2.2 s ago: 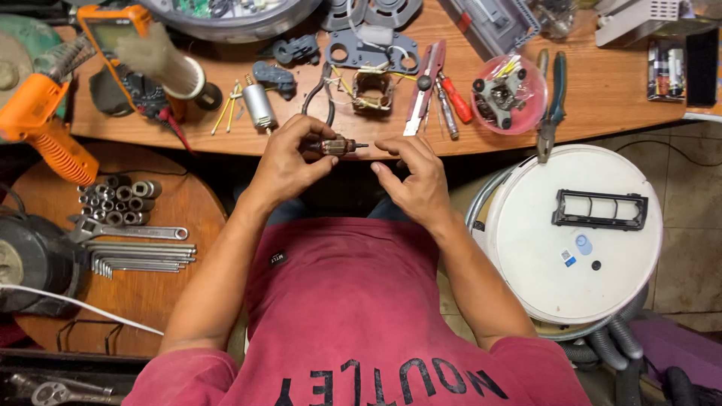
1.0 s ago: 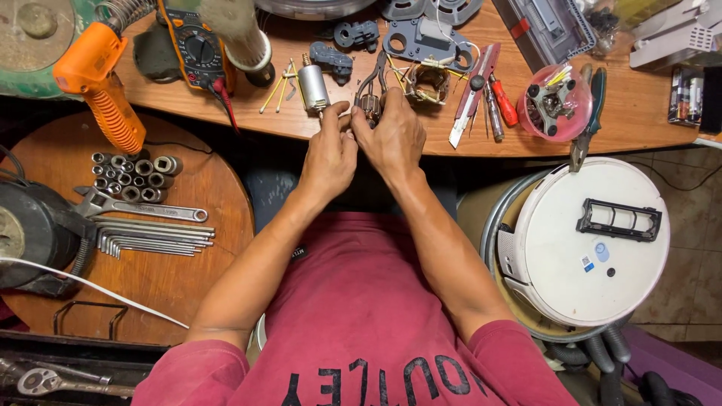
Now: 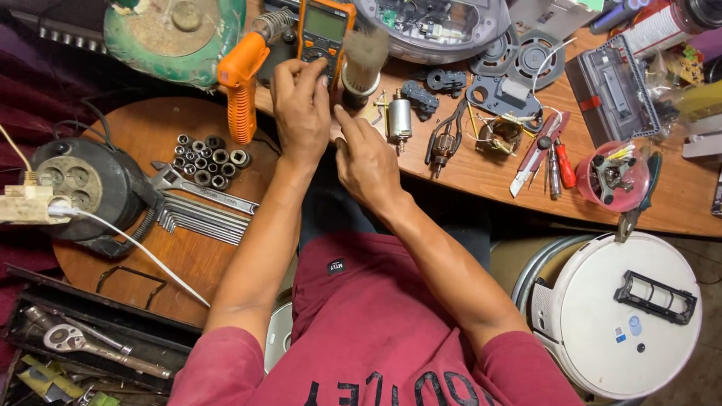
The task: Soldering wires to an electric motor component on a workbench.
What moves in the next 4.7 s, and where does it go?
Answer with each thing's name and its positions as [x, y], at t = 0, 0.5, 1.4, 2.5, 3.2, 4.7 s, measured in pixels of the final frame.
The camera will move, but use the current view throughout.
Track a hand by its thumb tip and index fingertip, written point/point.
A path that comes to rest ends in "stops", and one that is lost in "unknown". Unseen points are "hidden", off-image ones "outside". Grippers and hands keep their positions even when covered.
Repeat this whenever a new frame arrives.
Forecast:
grey test probe with black lead: hidden hidden [333, 175] [420, 226] [454, 193] [433, 199]
test probe with red lead: hidden hidden [328, 167] [411, 198] [453, 166] [396, 214]
left hand: [320, 77]/[324, 60] [314, 89]/[328, 53] [320, 150]/[320, 157] [436, 257]/[413, 269] [444, 236]/[454, 217] [410, 196]/[415, 184]
right hand: [342, 141]/[338, 107] [331, 140]/[335, 113] [326, 186]/[329, 188] [408, 205]/[385, 210] [454, 169]/[428, 164] [432, 210]/[422, 190]

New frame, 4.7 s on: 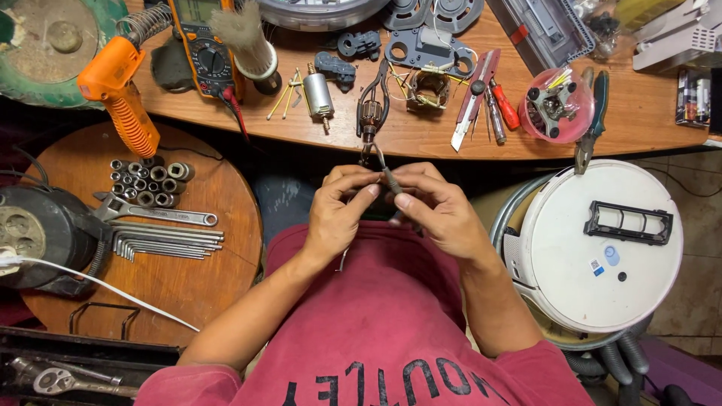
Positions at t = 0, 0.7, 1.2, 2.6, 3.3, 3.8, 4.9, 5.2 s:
grey test probe with black lead: [397, 189] [398, 191] [378, 187] [428, 212] [420, 182] [429, 150] [401, 176] [389, 180]
test probe with red lead: [361, 209] [326, 198] [344, 180] [337, 173] [341, 167] [350, 164] [352, 170] [359, 155]
left hand: [376, 189]/[380, 176] [327, 176]/[331, 168] [360, 176]/[383, 174] [351, 179]/[344, 190] [357, 152]/[360, 140] [354, 142]/[359, 139] [368, 159]/[370, 155] [367, 151]/[367, 143]
right hand: [394, 202]/[384, 181] [422, 165]/[411, 153] [379, 182]/[384, 153] [383, 166]/[380, 154] [387, 153]/[385, 140] [393, 130]/[395, 116] [375, 154]/[374, 139] [375, 146]/[367, 137]

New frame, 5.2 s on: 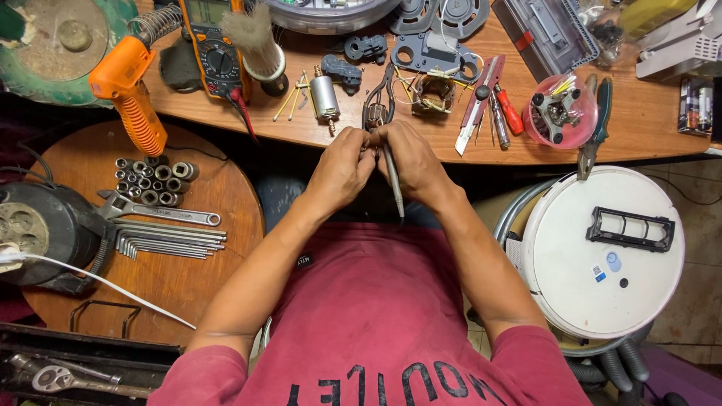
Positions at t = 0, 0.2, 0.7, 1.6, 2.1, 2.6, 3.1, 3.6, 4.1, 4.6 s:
grey test probe with black lead: [394, 180] [435, 145] [432, 151] [426, 152] stops
left hand: [372, 152]/[372, 144] [361, 135]/[362, 131] [363, 135]/[363, 132] [366, 135]/[365, 134] [365, 136]/[365, 133] [366, 136]/[365, 133] [366, 136]/[365, 133] [366, 136]/[365, 133] [366, 138]/[366, 133] [368, 142]/[371, 135]
right hand: [380, 147]/[372, 137] [400, 125]/[393, 103] [390, 132]/[395, 126] [387, 135]/[391, 130] stops

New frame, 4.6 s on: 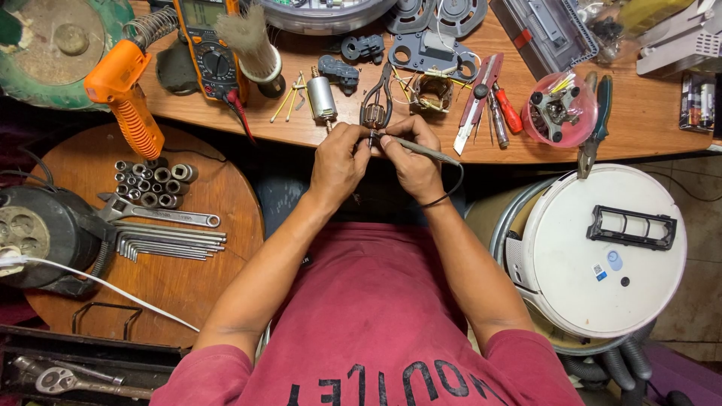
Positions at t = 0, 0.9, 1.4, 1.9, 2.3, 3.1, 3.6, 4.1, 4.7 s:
grey test probe with black lead: [424, 151] [421, 164] [415, 166] [413, 163] [412, 162] [417, 158] [419, 156] stops
left hand: [366, 141]/[370, 134] [371, 154]/[368, 141] stops

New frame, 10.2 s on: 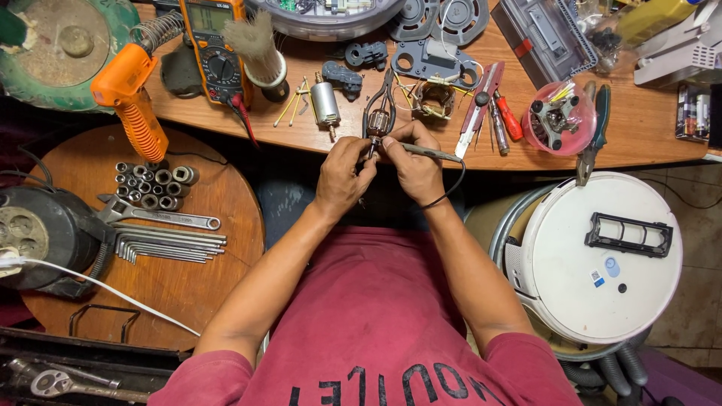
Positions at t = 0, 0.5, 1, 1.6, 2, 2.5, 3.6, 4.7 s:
right hand: [384, 137]/[385, 136] [384, 138]/[385, 137] [387, 142]/[389, 141] [388, 138]/[388, 137] [384, 137]/[385, 136] [385, 136]/[386, 136] [388, 138]/[391, 136] [436, 168]/[424, 152]

